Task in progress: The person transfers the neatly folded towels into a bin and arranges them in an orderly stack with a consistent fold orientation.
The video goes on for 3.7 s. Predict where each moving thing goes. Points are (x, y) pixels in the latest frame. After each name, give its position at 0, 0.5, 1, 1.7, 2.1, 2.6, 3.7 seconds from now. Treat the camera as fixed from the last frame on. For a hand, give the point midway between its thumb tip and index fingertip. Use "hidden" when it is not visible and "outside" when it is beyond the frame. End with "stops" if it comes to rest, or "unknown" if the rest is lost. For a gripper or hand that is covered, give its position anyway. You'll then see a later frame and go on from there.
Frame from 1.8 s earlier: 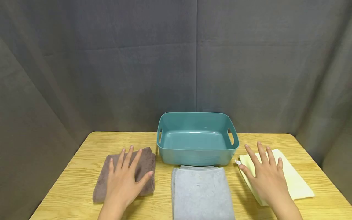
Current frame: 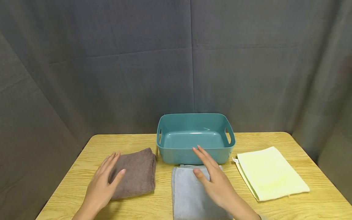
left hand: (127, 158) (113, 158) (104, 157) (98, 160) (99, 161) (103, 162) (111, 167)
right hand: (193, 155) (177, 154) (165, 152) (153, 152) (151, 153) (154, 154) (155, 158)

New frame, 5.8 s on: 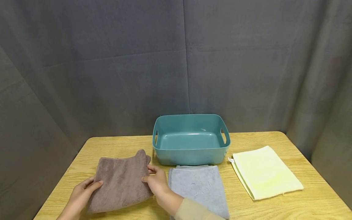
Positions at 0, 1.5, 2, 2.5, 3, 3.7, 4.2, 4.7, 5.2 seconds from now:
folded brown towel: (121, 184) (132, 187) (138, 188) (146, 189) (155, 189) (170, 188) (179, 187) (185, 187) (190, 186)
right hand: (147, 168) (158, 172) (165, 173) (172, 174) (182, 175) (195, 176) (203, 176) (209, 176) (214, 175)

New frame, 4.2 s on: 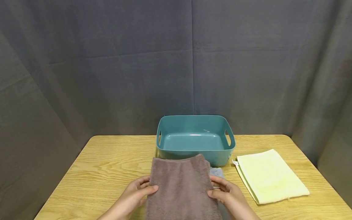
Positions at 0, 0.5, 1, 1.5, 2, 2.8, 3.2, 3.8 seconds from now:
folded brown towel: (183, 189) (189, 189) (194, 188) (197, 183) (198, 177) (199, 169) (199, 163) (199, 157)
left hand: (157, 176) (162, 176) (167, 174) (169, 167) (170, 163) (171, 156) (170, 152) (172, 147)
right hand: (207, 178) (213, 178) (218, 177) (224, 172) (225, 167) (224, 159) (223, 154) (223, 149)

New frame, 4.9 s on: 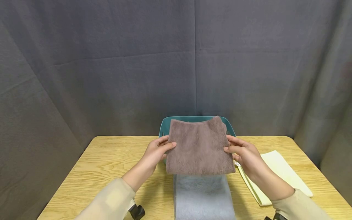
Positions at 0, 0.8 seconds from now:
folded brown towel: (199, 147) (198, 138)
left hand: (174, 138) (175, 130)
right hand: (223, 140) (220, 131)

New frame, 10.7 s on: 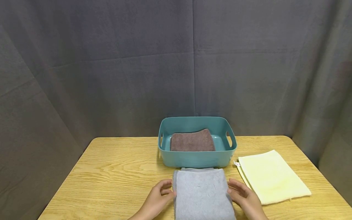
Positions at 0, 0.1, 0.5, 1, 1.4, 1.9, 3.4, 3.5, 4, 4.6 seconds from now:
folded light blue-gray towel: (202, 195) (202, 195) (202, 195) (203, 195) (204, 195) (204, 194) (205, 193) (205, 192) (206, 190) (207, 186)
left hand: (175, 182) (176, 183) (177, 184) (181, 185) (182, 183) (182, 182) (183, 181) (182, 180) (183, 178) (183, 174)

